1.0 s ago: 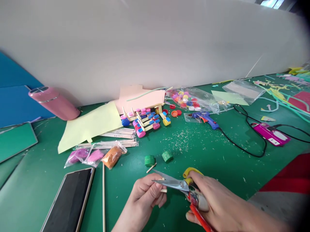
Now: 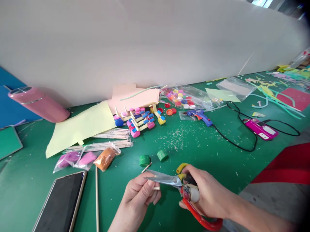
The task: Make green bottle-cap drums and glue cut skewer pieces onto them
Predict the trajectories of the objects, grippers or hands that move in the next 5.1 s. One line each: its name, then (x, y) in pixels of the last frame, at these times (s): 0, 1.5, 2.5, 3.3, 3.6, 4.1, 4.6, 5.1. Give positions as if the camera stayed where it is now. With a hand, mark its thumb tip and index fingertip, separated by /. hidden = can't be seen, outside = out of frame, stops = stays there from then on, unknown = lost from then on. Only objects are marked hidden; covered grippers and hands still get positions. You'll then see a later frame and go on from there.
scissors with red and yellow handles: (183, 184) (185, 186) (186, 190) (189, 187) (189, 186) (188, 186) (187, 186) (189, 189)
short wooden skewer piece: (155, 178) (156, 181) stops
short wooden skewer piece: (156, 188) (157, 193) (158, 198) (158, 195) (159, 196) (158, 192) stops
left hand: (154, 180)/(159, 191) (156, 183)/(163, 194) (157, 186)/(165, 199) (156, 184)/(165, 194) (156, 184)/(161, 190) (156, 183)/(162, 189) (156, 183)/(162, 189) (159, 183)/(166, 192)
right hand: (184, 201)/(186, 184) (184, 205)/(187, 187) (189, 199)/(191, 197) (188, 204)/(195, 189) (187, 204)/(195, 191) (188, 202)/(194, 188) (188, 204)/(193, 189) (185, 201)/(192, 193)

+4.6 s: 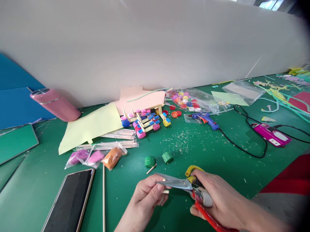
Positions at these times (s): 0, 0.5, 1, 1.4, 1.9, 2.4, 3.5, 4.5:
scissors with red and yellow handles: (193, 189) (195, 192) (194, 191) (195, 194) (193, 190) (195, 193) (202, 156) (209, 161)
short wooden skewer piece: (163, 180) (164, 183) (163, 185) (165, 187) (162, 183) (165, 186) (127, 158) (139, 161)
short wooden skewer piece: (165, 191) (166, 192) (165, 195) (166, 199) (165, 195) (166, 199) (123, 161) (134, 165)
left hand: (162, 184)/(169, 190) (165, 184)/(173, 193) (163, 187)/(170, 195) (164, 188)/(172, 200) (162, 184)/(170, 195) (164, 187)/(172, 198) (132, 161)/(131, 153) (142, 165)/(141, 156)
right hand: (193, 208)/(199, 193) (191, 204)/(198, 197) (192, 210)/(198, 194) (191, 204)/(197, 198) (192, 209)/(199, 194) (196, 216)/(201, 197) (199, 162)/(195, 155) (154, 162)/(153, 162)

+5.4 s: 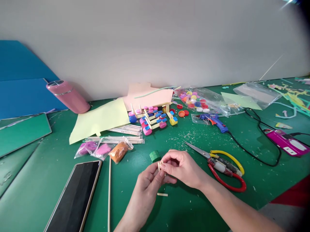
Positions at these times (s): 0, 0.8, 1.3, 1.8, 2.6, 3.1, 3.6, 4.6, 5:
short wooden skewer piece: (163, 169) (167, 172) (167, 171) (164, 176) (169, 178) (167, 177) (168, 179) stops
short wooden skewer piece: (160, 167) (165, 170) (163, 172) (162, 175) (167, 178) (165, 177) (166, 179) stops
short wooden skewer piece: (159, 167) (160, 167) (164, 173) (160, 175) (165, 178) stops
left hand: (167, 169)/(173, 166) (167, 170)/(174, 181) (171, 174)/(178, 182) (169, 175)/(175, 181) (172, 176)/(177, 187) (169, 173)/(174, 180) (171, 175)/(176, 185) (170, 173)/(174, 185) (169, 172)/(175, 180)
right hand: (161, 165)/(161, 169) (162, 165)/(162, 172) (160, 168)/(162, 175) (162, 194)/(156, 164) (165, 195)/(158, 169) (165, 198)/(158, 163) (165, 193)/(158, 170) (165, 199)/(157, 164) (165, 193)/(158, 169)

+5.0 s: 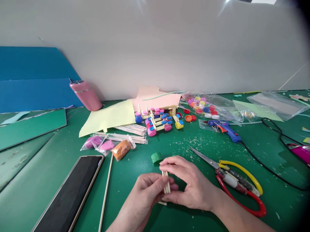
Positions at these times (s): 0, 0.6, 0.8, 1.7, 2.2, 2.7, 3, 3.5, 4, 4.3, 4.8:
short wooden skewer piece: (168, 182) (168, 182) (168, 182) (167, 181) (168, 184) (169, 181) (167, 177) (163, 173) (163, 176) (165, 172) (167, 172)
short wooden skewer piece: (166, 182) (166, 182) (166, 183) (165, 182) (166, 184) (167, 181) (165, 178) (160, 174) (161, 176) (163, 172) (166, 173)
short wooden skewer piece: (164, 182) (164, 182) (164, 183) (163, 182) (164, 184) (165, 181) (163, 178) (158, 174) (159, 176) (162, 172) hidden
left hand: (170, 174)/(176, 185) (170, 175)/(173, 189) (170, 175)/(173, 192) (168, 174)/(173, 189) (170, 175)/(174, 191) (172, 179)/(174, 188) (170, 176)/(173, 184) (166, 171)/(168, 177) (166, 174)/(167, 181) (168, 177)/(171, 179) (163, 176)/(166, 171)
right hand: (163, 198)/(158, 170) (163, 201)/(158, 170) (164, 201)/(158, 170) (164, 200)/(158, 170) (165, 201)/(158, 174) (164, 196)/(159, 170) (166, 197)/(163, 159) (177, 164)/(172, 159) (164, 192)/(160, 159) (169, 177)/(164, 161) (168, 173)/(180, 189)

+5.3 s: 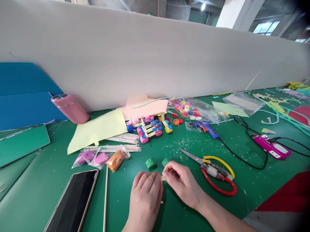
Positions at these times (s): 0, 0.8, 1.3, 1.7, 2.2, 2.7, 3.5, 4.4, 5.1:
scissors with red and yellow handles: (209, 168) (209, 168) (209, 168) (209, 168) (210, 168) (198, 173) (184, 189) stops
short wooden skewer piece: (164, 177) (176, 176) (169, 180) (159, 176) (159, 176) (159, 176) hidden hidden hidden
short wooden skewer piece: (162, 179) (162, 177) (163, 174) (153, 169) (150, 168) (153, 170) (154, 175) (156, 176) (156, 176)
left hand: (160, 182)/(164, 177) (160, 179)/(162, 182) (165, 182)/(170, 180) (155, 174)/(159, 178) (151, 168)/(156, 172) (152, 169)/(159, 175) (154, 177)/(157, 177) (156, 178)/(162, 181) (154, 178)/(159, 179)
right hand: (163, 173)/(167, 182) (178, 167)/(177, 175) (173, 174)/(170, 180) (188, 167)/(182, 165) (221, 178)/(216, 165) (203, 181)/(195, 167) (189, 205)/(183, 174) (188, 208)/(181, 180) (188, 209)/(181, 179)

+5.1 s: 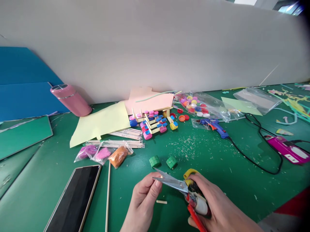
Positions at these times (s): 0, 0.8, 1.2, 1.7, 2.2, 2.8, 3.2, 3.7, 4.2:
left hand: (159, 181)/(164, 181) (161, 181)/(164, 182) (161, 182)/(165, 182) (160, 182)/(163, 182) (161, 182)/(164, 183) (161, 181)/(165, 183) (162, 184)/(168, 188) (161, 181)/(167, 182) (163, 184)/(168, 181)
right hand: (194, 214)/(187, 181) (196, 214)/(187, 178) (196, 215)/(187, 181) (194, 216)/(185, 182) (194, 216)/(185, 182) (194, 217)/(185, 185) (191, 213)/(190, 197) (191, 211)/(191, 192) (190, 214)/(192, 196)

